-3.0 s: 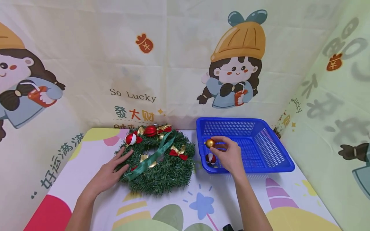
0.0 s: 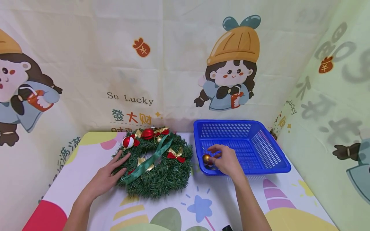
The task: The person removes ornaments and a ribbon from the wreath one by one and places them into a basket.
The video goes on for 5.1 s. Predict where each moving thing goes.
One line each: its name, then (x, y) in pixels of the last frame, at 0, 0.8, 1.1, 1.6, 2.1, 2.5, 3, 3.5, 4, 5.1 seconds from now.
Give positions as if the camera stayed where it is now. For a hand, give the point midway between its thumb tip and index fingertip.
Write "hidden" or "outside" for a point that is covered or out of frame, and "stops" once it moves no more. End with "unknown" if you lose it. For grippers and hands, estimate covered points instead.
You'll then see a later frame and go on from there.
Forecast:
shiny orange-gold ball ornament: (207, 158) (209, 167) (209, 167) (209, 167) hidden hidden hidden hidden hidden hidden
right hand: (210, 156) (209, 154) (208, 150) (205, 147) (192, 145) (180, 143) (168, 137) (165, 134) (163, 132) (156, 136)

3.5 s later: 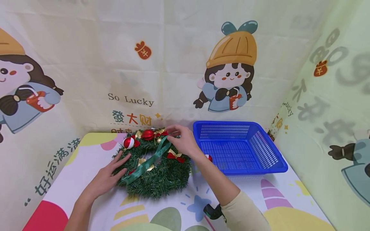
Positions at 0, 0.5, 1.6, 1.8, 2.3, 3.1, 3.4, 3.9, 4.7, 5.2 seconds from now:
right hand: (165, 134) (163, 133) (157, 137) (157, 138) (157, 140) (157, 142) (155, 141) (155, 143) (156, 142) (156, 139)

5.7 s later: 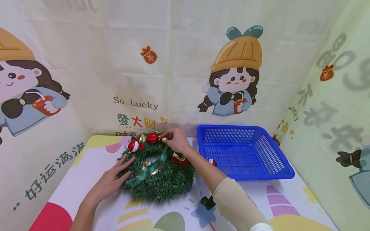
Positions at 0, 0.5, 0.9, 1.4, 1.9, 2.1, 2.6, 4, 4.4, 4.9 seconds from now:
small pale gold ball ornament: (164, 139) (165, 137) (167, 135) (172, 137) (180, 140) (184, 141) (194, 146) (213, 154) (212, 159) (213, 164)
right hand: (161, 140) (162, 137) (165, 135) (170, 136) (178, 139) (182, 142) (193, 147) (212, 155) (212, 160) (212, 166)

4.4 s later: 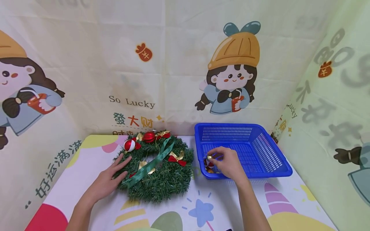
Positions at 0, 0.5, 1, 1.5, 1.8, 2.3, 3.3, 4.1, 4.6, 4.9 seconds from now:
small pale gold ball ornament: (209, 158) (209, 163) (213, 164) hidden hidden hidden hidden (230, 161) stops
right hand: (209, 159) (209, 165) (212, 167) (216, 167) (217, 167) (215, 166) (209, 150) (198, 148) (180, 144) (172, 141)

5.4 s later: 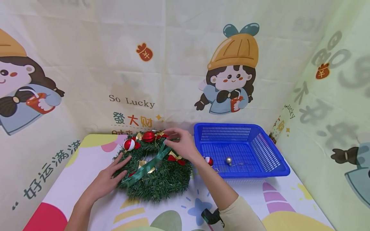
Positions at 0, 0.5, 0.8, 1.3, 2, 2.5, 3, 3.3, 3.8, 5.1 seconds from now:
right hand: (163, 137) (157, 138) (155, 138) (151, 136) (150, 136) (149, 136) (148, 136) (147, 137) (147, 136) (154, 135)

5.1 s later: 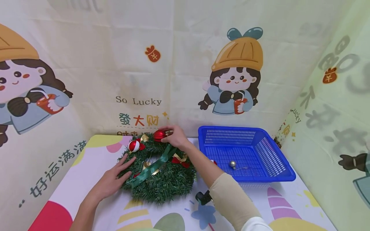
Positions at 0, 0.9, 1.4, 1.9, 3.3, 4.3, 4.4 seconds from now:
red ribbed ball ornament: (160, 135) (167, 137) (172, 141) (181, 145) (210, 148) (220, 161) (221, 163)
right hand: (158, 136) (167, 137) (172, 141) (181, 145) (213, 149) (222, 163) (223, 165)

